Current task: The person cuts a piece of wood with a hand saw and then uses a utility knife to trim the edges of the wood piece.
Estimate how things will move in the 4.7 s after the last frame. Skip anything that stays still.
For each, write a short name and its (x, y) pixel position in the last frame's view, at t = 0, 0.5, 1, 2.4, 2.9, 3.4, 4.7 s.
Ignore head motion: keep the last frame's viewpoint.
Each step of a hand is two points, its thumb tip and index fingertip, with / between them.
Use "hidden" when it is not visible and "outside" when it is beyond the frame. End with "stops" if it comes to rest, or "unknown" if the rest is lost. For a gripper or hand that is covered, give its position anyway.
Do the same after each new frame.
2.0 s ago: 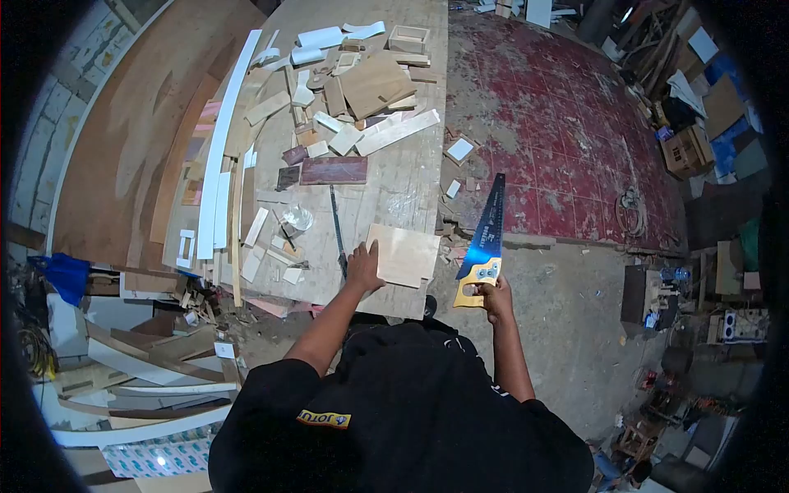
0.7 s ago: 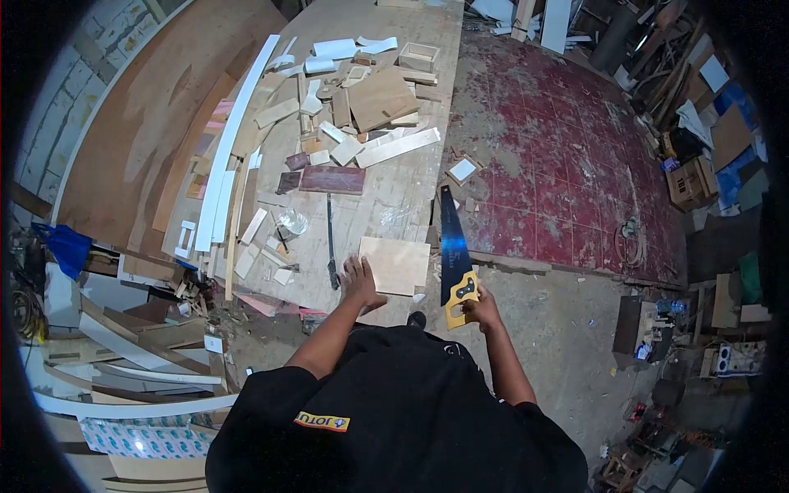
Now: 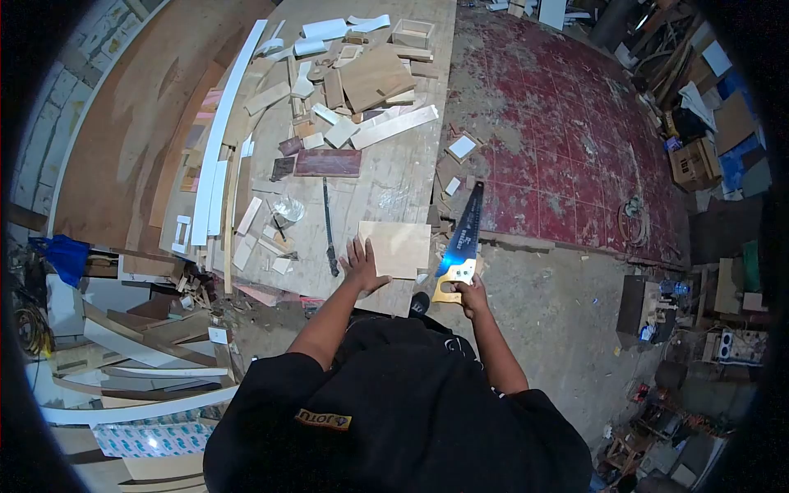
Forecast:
hand saw with yellow handle: (462, 246) (443, 257) (403, 258) (409, 266) stops
left hand: (390, 281)/(365, 239) (390, 282)/(365, 240) (383, 279)/(365, 240) (405, 264)/(386, 223) stops
right hand: (454, 285)/(458, 269) (433, 299)/(438, 283) (396, 300)/(400, 290) (402, 305)/(407, 312) (401, 305)/(399, 316) (403, 306)/(398, 322) (402, 306)/(396, 323)

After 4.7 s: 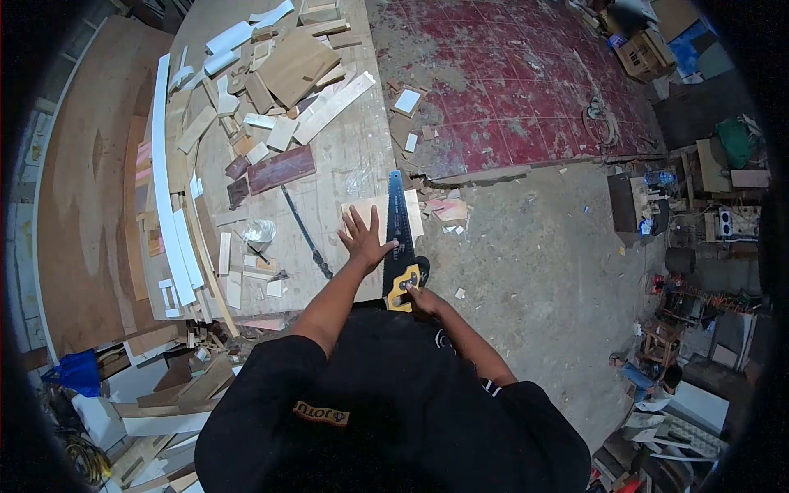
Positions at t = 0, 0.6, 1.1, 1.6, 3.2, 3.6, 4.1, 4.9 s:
right hand: (405, 283)/(406, 301) (406, 281)/(403, 298) (406, 278)/(410, 285) (404, 280)/(401, 290) stops

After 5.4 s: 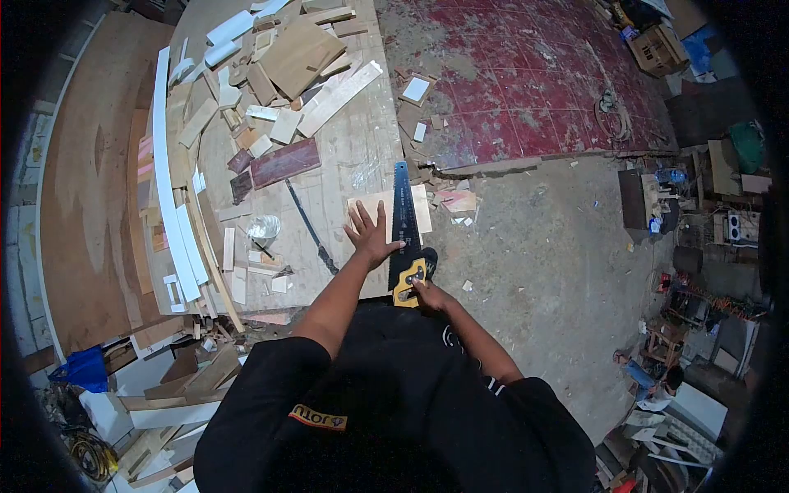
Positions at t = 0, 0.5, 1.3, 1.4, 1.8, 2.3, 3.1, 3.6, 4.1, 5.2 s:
hand saw with yellow handle: (407, 237) (406, 237) (405, 239) (404, 238) (403, 217) (399, 231) (399, 231) (406, 239) stops
dark pencil: (264, 248) (264, 248) (264, 248) (264, 248) (264, 248) (263, 244) (362, 232) (453, 224) (447, 228) (418, 192)
right hand: (412, 278)/(407, 285) (412, 276)/(408, 287) (427, 274)/(447, 265) (423, 264)/(443, 254) (332, 246)/(342, 225) (272, 256)/(278, 254) (321, 263)/(323, 257) (442, 224)/(453, 228) (448, 227)/(452, 229) (415, 195)/(420, 190)

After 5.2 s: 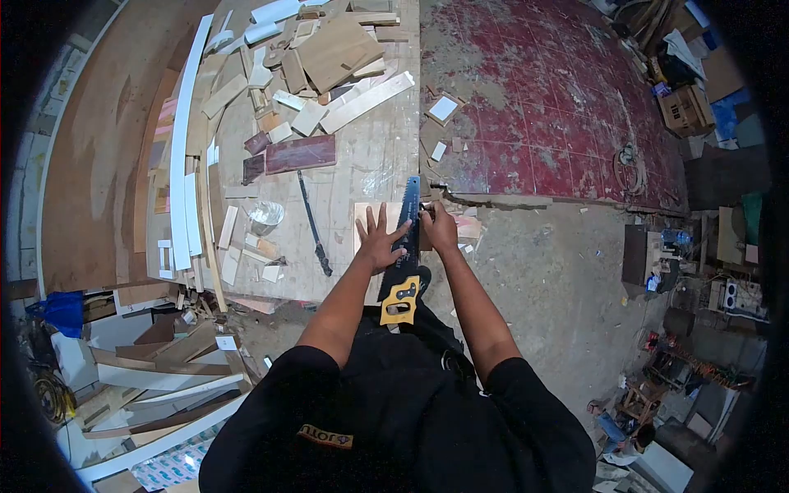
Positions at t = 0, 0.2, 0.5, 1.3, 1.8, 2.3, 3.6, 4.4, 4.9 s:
hand saw with yellow handle: (406, 251) (405, 251) (405, 251) (404, 253) (405, 252) (405, 234) (410, 252) (472, 253) (444, 232)
dark pencil: (427, 210) (426, 215) (426, 208) hidden hidden hidden (242, 238) stops
right hand: (422, 212)/(429, 208) (422, 216)/(429, 213) (423, 210)/(429, 208) (425, 280)/(431, 276) (418, 284)/(426, 257) (395, 289)/(401, 246) (412, 303)/(408, 300) (459, 264)/(462, 253) (425, 234)/(428, 237)

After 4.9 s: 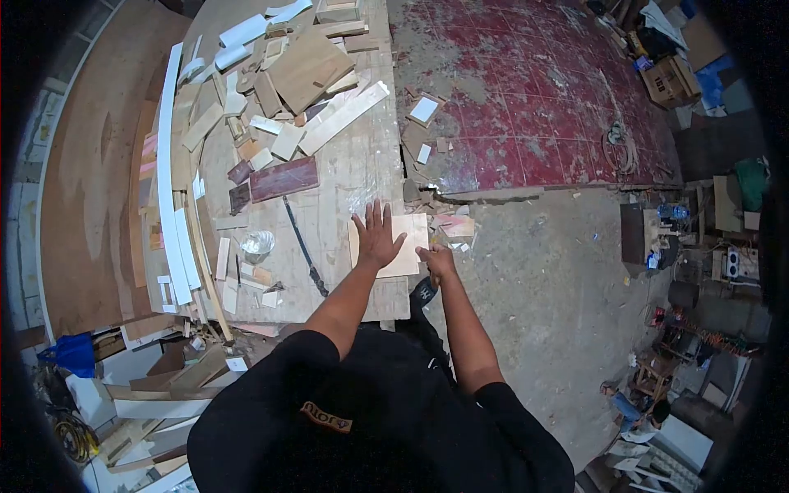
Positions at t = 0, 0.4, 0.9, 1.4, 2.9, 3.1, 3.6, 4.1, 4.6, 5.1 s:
hand saw with yellow handle: (434, 242) (430, 239) (450, 234) (455, 238) (410, 262) (409, 265) (409, 271) (410, 278) stops
left hand: (405, 232)/(385, 204) (405, 235)/(404, 209) stops
right hand: (415, 247)/(418, 249) (415, 249)/(418, 252) (444, 241)/(457, 239) (444, 278)/(446, 281) (403, 313)/(409, 315) (402, 315)/(407, 318) (400, 322)/(405, 325) (402, 328)/(408, 332) stops

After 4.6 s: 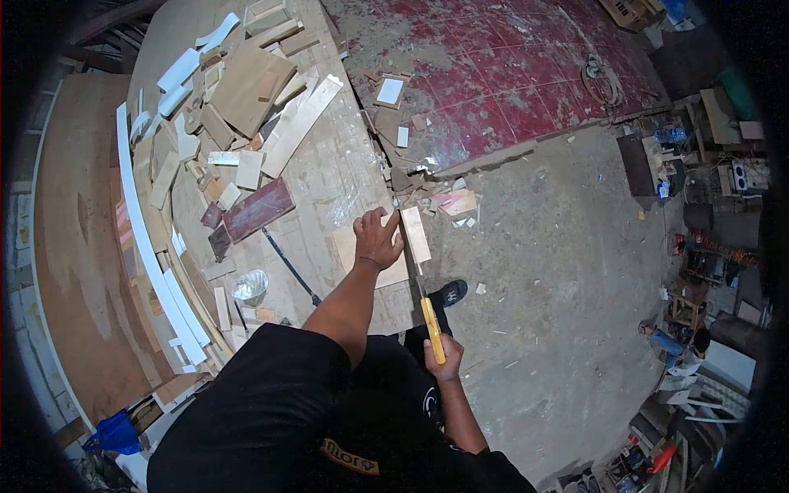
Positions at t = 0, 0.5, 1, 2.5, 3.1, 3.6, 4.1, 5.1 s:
hand saw with yellow handle: (419, 283) (420, 285) (421, 286) (422, 288) (424, 291) (425, 293) (426, 296) (428, 270)
right hand: (426, 339)/(433, 345) (425, 340)/(432, 343) (428, 339)/(436, 346) (430, 342)/(438, 347) (432, 346)/(440, 350) (434, 348)/(441, 352) (433, 351)/(441, 355) (433, 324)/(438, 323)

